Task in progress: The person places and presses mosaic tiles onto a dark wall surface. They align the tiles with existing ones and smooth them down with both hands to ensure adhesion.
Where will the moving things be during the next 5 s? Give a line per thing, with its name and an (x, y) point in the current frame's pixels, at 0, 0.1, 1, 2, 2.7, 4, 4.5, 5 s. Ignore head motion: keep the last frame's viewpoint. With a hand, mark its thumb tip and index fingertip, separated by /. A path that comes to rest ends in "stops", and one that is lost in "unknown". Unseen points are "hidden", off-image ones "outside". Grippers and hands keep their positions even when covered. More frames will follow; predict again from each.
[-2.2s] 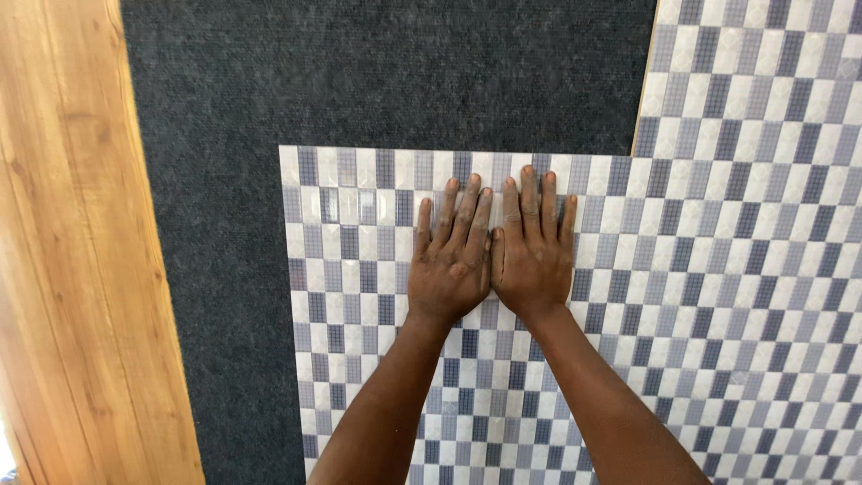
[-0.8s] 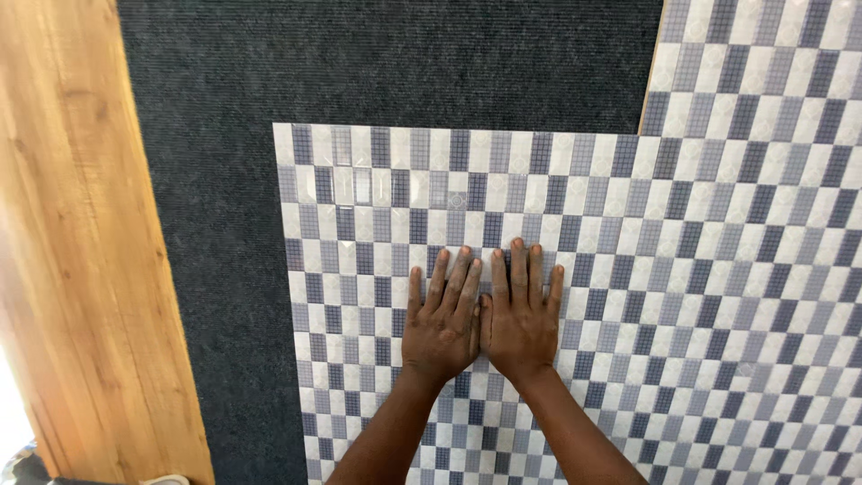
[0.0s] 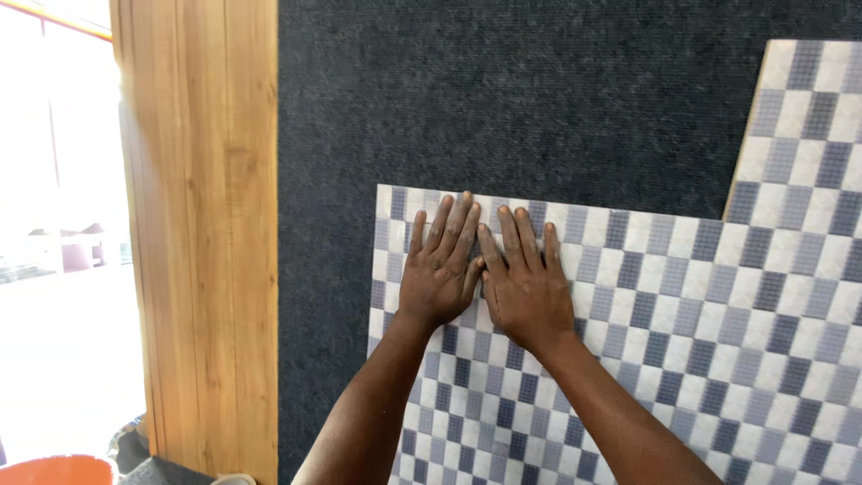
grey and white checkered mosaic tile: (528, 309) (528, 308) (503, 298) (511, 304) (545, 308) (556, 313) (554, 317) (551, 322)
left hand: (483, 255)/(478, 207) (471, 242)/(465, 195) (417, 205)/(407, 161) (421, 266)/(410, 226) (584, 259)/(577, 209) (647, 326)/(655, 279) (634, 386)/(639, 341) (630, 405)/(639, 358)
right hand: (484, 270)/(478, 225) (473, 256)/(468, 212) (425, 215)/(418, 176) (427, 272)/(413, 235) (583, 265)/(573, 220) (643, 327)/(651, 284) (632, 378)/(641, 334) (638, 397)/(641, 352)

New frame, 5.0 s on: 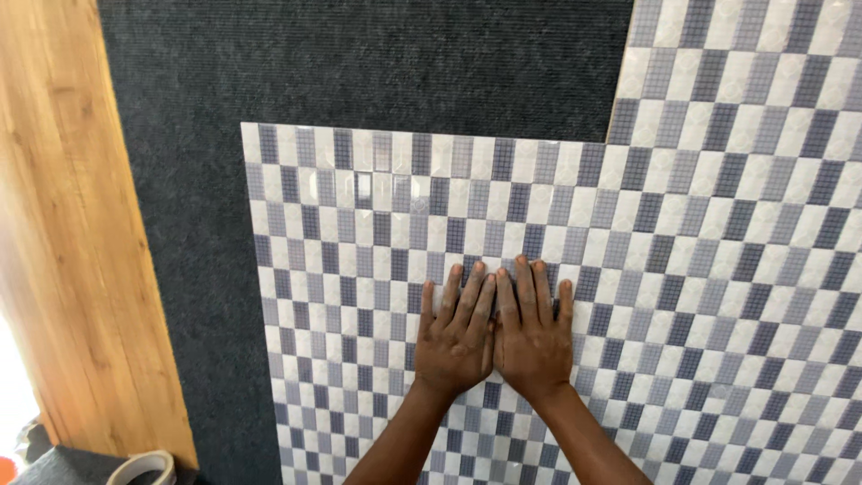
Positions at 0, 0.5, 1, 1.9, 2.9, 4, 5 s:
grey and white checkered mosaic tile: (418, 251) (411, 248) (395, 240) (377, 240) (381, 242) (395, 245) (418, 243)
left hand: (488, 320)/(494, 276) (444, 259)/(444, 210) (365, 194)/(356, 140) (267, 209)/(252, 165) (272, 284)/(262, 248) (462, 209)/(458, 155) (501, 206)/(504, 156)
right hand: (499, 313)/(498, 271) (444, 244)/(445, 205) (368, 182)/(359, 135) (272, 205)/(259, 156) (273, 280)/(253, 241) (474, 221)/(463, 172) (511, 220)/(506, 173)

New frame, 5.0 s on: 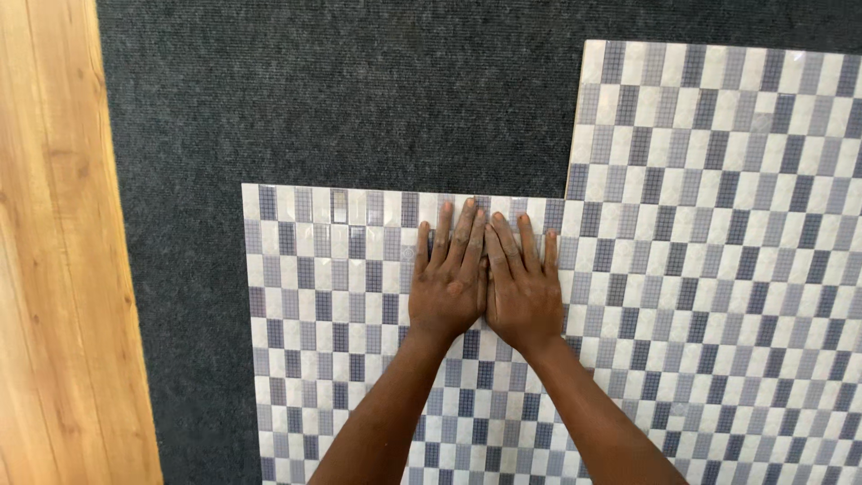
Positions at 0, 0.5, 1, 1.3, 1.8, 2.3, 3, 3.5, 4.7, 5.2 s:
grey and white checkered mosaic tile: (405, 294) (409, 297) (406, 298) (404, 301) (402, 300) (386, 297) (379, 295) (371, 302) (374, 308) (379, 305)
left hand: (482, 256)/(483, 211) (474, 328)/(473, 288) (475, 352)/(469, 312) (473, 355)/(469, 314) (413, 259)/(415, 210) (356, 190)/(349, 140) (310, 200)/(295, 153) (288, 265)/(269, 220) (277, 355)/(252, 316) (398, 304)/(385, 259)
right hand: (491, 268)/(485, 226) (480, 323)/(483, 286) (475, 351)/(485, 313) (473, 353)/(481, 312) (419, 257)/(420, 215) (365, 195)/(355, 150) (317, 199)/(314, 155) (293, 256)/(285, 211) (278, 349)/(261, 310) (410, 322)/(390, 284)

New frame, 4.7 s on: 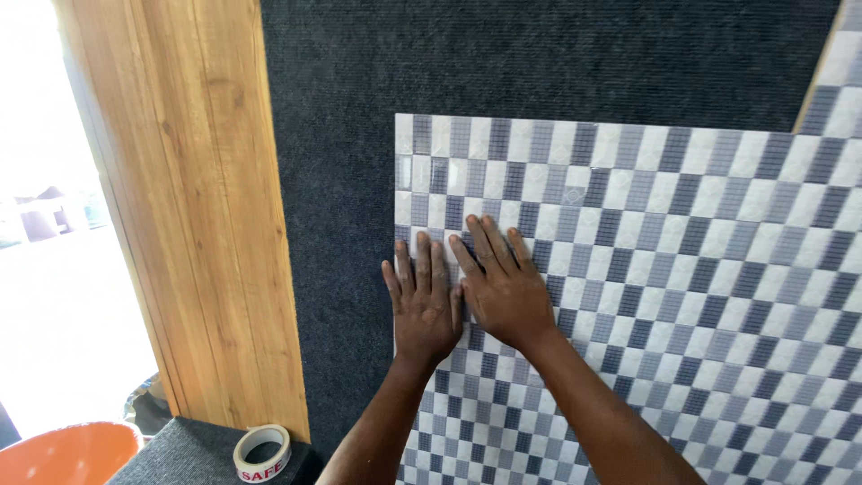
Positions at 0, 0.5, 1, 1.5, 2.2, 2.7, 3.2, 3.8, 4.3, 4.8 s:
grey and white checkered mosaic tile: (563, 241) (571, 238) (587, 241) (591, 241) (612, 241) (613, 235) (621, 238) (602, 239) (596, 246) (588, 242)
left hand: (457, 282)/(437, 242) (592, 239)/(586, 189) (648, 290)/(646, 245) (648, 289)/(649, 246) (715, 202)/(733, 144) (721, 177)/(746, 116) (727, 184)/(749, 128) (688, 260)/(705, 212) (665, 316)/(681, 270) (580, 215)/(581, 161)
right hand: (460, 276)/(448, 237) (600, 258)/(586, 216) (656, 294)/(653, 251) (657, 293)/(658, 252) (723, 179)/(729, 129) (735, 154)/(742, 124) (743, 165)/(756, 121) (689, 253)/(704, 208) (660, 308)/(676, 266) (578, 229)/(581, 189)

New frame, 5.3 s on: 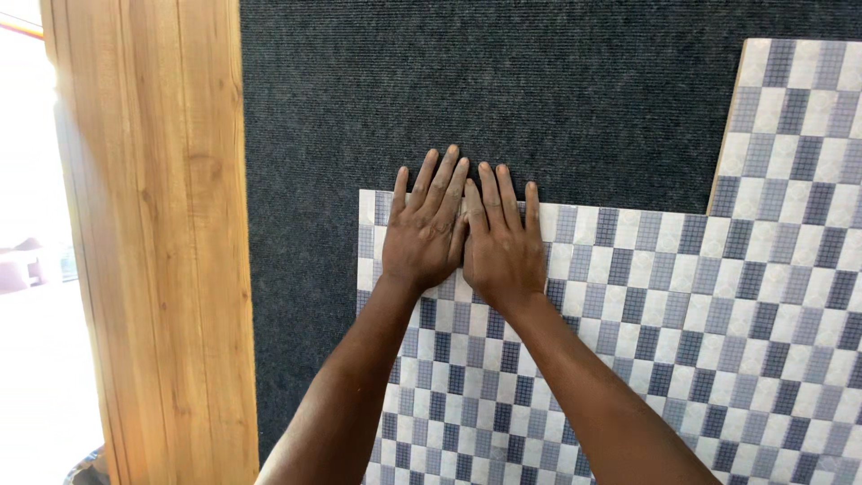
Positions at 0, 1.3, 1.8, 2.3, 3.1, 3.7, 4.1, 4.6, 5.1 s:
grey and white checkered mosaic tile: (516, 307) (511, 311) (517, 316) (517, 316) (531, 312) (536, 313) (544, 317) (562, 318) (558, 314)
left hand: (469, 211)/(466, 161) (426, 331)/(422, 289) (427, 358)/(417, 316) (457, 357)/(439, 311) (597, 337)/(593, 291) (609, 375)/(608, 331) (624, 374)/(630, 327) (674, 269)/(687, 215) (668, 257)/(679, 206)
right hand: (474, 224)/(467, 179) (434, 324)/(428, 284) (430, 354)/(422, 312) (456, 355)/(439, 316) (602, 348)/(590, 308) (614, 381)/(607, 343) (624, 382)/(620, 339) (663, 276)/(674, 234) (671, 263)/(678, 222)

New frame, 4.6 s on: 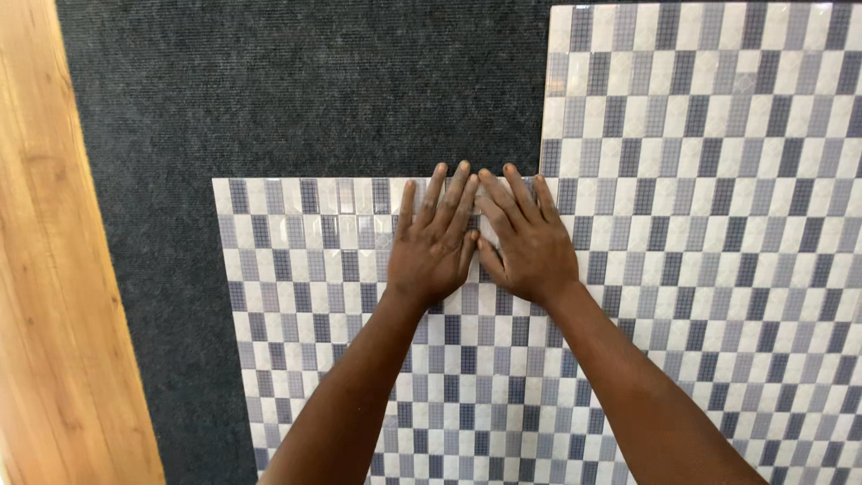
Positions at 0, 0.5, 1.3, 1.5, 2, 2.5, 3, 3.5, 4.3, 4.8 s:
grey and white checkered mosaic tile: (382, 283) (384, 280) (380, 279) (374, 278) (359, 279) (349, 278) (345, 281) (352, 284) (365, 281) (379, 285)
left hand: (477, 227)/(478, 177) (480, 217)/(478, 169) (438, 230)/(437, 182) (409, 228)/(406, 179) (308, 211)/(292, 163) (264, 203)/(244, 155) (243, 246)/(224, 205) (252, 309)/(235, 271) (405, 246)/(391, 198) (457, 215)/(446, 163)
right hand: (474, 236)/(477, 196) (482, 223)/(482, 185) (443, 246)/(443, 199) (413, 241)/(410, 195) (314, 226)/(305, 177) (271, 217)/(250, 170) (257, 257)/(241, 211) (253, 299)/(235, 257) (411, 265)/(404, 220) (459, 236)/(448, 189)

